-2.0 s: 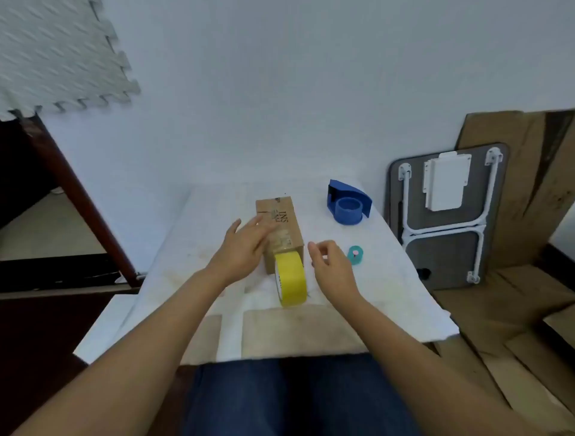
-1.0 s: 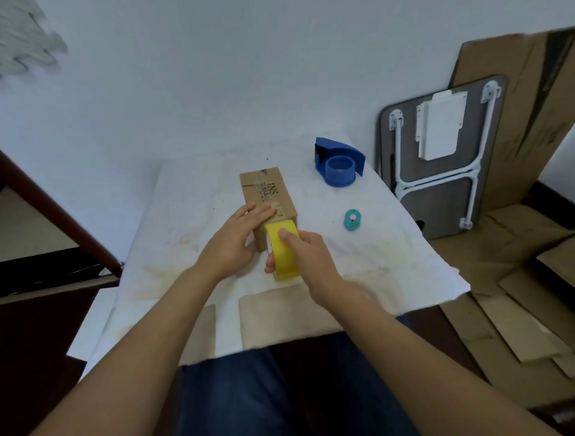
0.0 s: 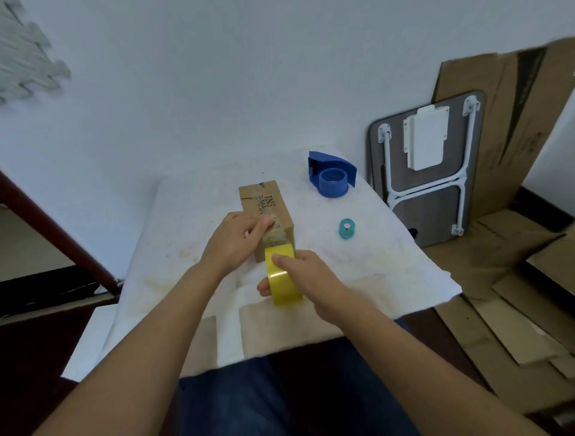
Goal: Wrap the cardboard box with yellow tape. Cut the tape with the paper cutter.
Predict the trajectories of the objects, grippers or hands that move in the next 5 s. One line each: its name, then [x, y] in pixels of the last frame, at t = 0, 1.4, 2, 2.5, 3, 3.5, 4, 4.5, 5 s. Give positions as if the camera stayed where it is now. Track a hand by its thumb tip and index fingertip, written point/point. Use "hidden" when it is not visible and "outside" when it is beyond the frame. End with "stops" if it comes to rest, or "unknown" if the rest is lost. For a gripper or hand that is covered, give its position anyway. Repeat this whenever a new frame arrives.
yellow tape roll: [283, 275] [286, 288] [287, 280] [286, 277] [286, 277] [286, 277] [286, 277] [286, 273] [281, 275]
teal paper cutter: [347, 228] [347, 228] [347, 228] [347, 228] [344, 232] [322, 223] [300, 205] [283, 209] [283, 221]
left hand: [267, 216]/[273, 225] [280, 232]/[272, 226] [275, 241]/[272, 225] [275, 240]/[272, 225] [275, 240]/[274, 226] [277, 240]/[273, 223] [269, 223]/[273, 218] [266, 232]/[278, 255] [280, 241]/[284, 249]
right hand: [277, 256]/[270, 261] [279, 261]/[270, 270] [281, 249]/[271, 264] [316, 229]/[322, 234] [338, 229]/[346, 223] [322, 221]/[317, 224] [301, 202]/[293, 203] [278, 207]/[278, 212] [276, 219]/[277, 220]

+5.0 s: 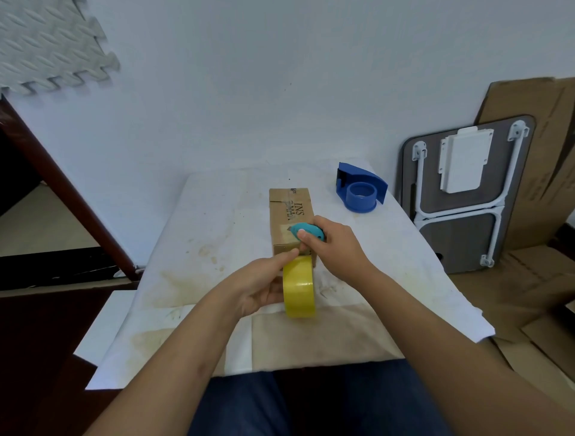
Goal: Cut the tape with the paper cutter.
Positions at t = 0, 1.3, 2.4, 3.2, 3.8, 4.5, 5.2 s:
yellow tape roll: [299, 287] [288, 300] [276, 298] [281, 306] stops
teal paper cutter: [307, 232] [305, 244] [301, 225] [301, 227] [312, 210] [310, 236] [307, 247]
left hand: [302, 252]/[305, 261] [303, 260]/[306, 270] [292, 263]/[300, 268] [296, 270]/[302, 273] [291, 266]/[301, 269] [288, 264]/[299, 264] [289, 265]/[299, 264]
right hand: [300, 229]/[301, 230] [300, 242]/[301, 235] [294, 219]/[297, 223] [293, 220]/[295, 220] [308, 207]/[303, 205] [307, 236]/[307, 239] [296, 245]/[303, 246]

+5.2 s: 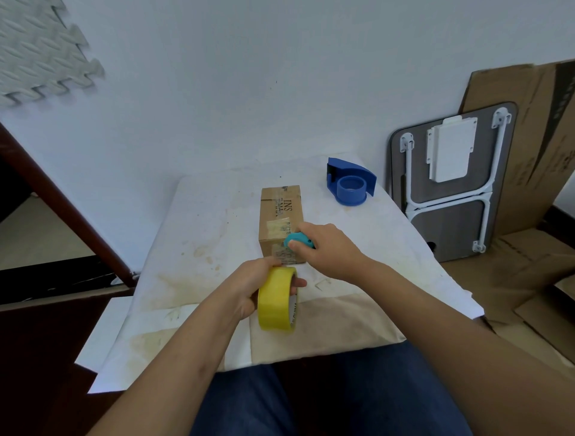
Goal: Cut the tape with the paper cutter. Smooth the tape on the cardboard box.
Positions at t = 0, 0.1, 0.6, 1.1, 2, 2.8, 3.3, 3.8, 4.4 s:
yellow tape roll: [278, 298] [278, 299] [278, 299] [279, 298] [276, 301] [274, 302] [267, 309] [336, 273] [380, 261]
teal paper cutter: [298, 241] [296, 243] [289, 248] [286, 249] [297, 217] [321, 233] [337, 243] stops
left hand: [283, 260]/[292, 259] [284, 261]/[292, 260] [287, 261]/[294, 264] [287, 262]/[295, 265] [284, 265]/[292, 267] [286, 267]/[292, 273] [281, 269]/[286, 272] [321, 254]/[330, 245] [369, 247]/[375, 233]
right hand: [289, 240]/[295, 241] [286, 242]/[294, 243] [284, 247]/[292, 245] [285, 247]/[288, 245] [294, 216]/[297, 220] [282, 231]/[276, 222] [289, 230]/[280, 222] [339, 233]/[334, 236] [382, 226]/[381, 227]

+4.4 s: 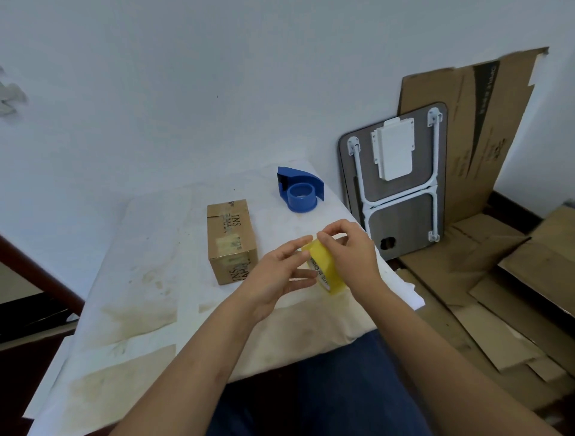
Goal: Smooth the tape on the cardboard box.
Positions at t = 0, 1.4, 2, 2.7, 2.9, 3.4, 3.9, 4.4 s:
yellow tape roll: [323, 266] [321, 251] [310, 254] stops
left hand: [310, 253]/[316, 239] [216, 250]/[225, 237] [219, 241]/[238, 230] [218, 243]/[237, 236] [217, 243]/[237, 235] [237, 252]/[239, 239] [238, 257]/[238, 244] [238, 262]/[236, 243]
right hand: [322, 231]/[322, 233] [287, 260]/[285, 234] [260, 280]/[260, 274] [244, 267]/[244, 270] [245, 270]/[245, 275] [245, 271]/[247, 277] [246, 272]/[246, 277] [255, 277]/[255, 271]

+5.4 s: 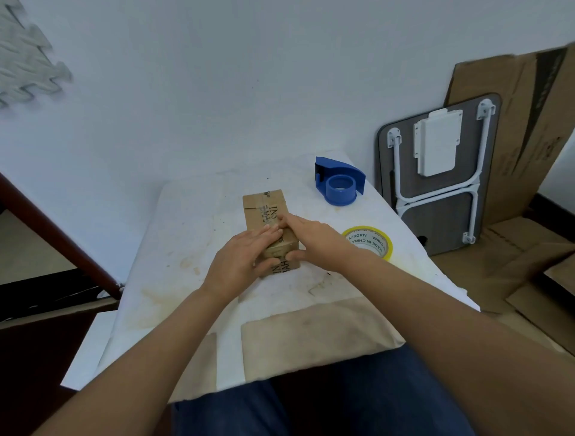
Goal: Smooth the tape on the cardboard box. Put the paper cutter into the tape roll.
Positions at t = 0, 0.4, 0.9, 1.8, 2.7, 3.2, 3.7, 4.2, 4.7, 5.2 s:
yellow tape roll: [367, 248] [367, 248] [367, 248] [376, 243] [347, 279] [350, 282] [341, 287] [342, 291] stops
small cardboard box: [270, 232] [270, 231] [249, 207] stops
teal paper cutter: [327, 249] [327, 249] [327, 249] [327, 251] [281, 231] [317, 259] stops
left hand: [276, 261]/[279, 230] [277, 258]/[279, 227] [258, 224]/[254, 198] [278, 253]/[287, 228] [279, 237]/[276, 230] [308, 238]/[313, 229] [319, 252]/[317, 238] [320, 255]/[312, 237] [318, 261]/[320, 248] [319, 263]/[323, 251]
right hand: [288, 255]/[279, 218] [291, 253]/[280, 224] [338, 206]/[327, 200] [337, 244]/[338, 246] [341, 242]/[340, 245] [346, 245]/[343, 248] [333, 255]/[330, 247] [333, 251]/[335, 237] [334, 255]/[334, 244] [334, 256]/[331, 253]

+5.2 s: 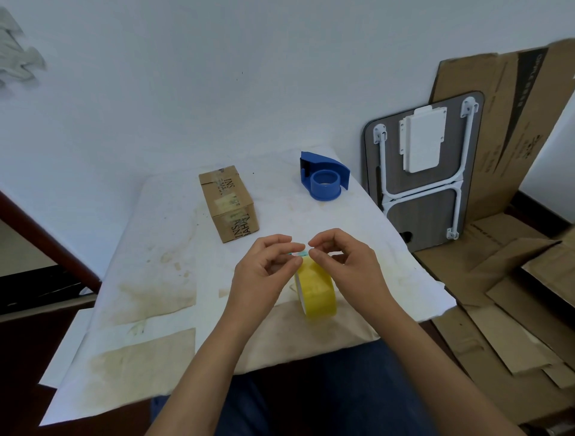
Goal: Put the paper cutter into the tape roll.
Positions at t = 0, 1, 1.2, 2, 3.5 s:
yellow tape roll: [315, 288] [316, 289] [316, 289] [313, 283] [295, 239]
left hand: [298, 258]/[303, 245] [300, 257]/[304, 255] [300, 255]/[303, 252] [300, 253]/[303, 252] [225, 251]/[228, 241]
right hand: [313, 250]/[310, 247] [308, 256]/[303, 250] [308, 255]/[306, 252] [307, 263]/[315, 238] [297, 253]/[283, 235]

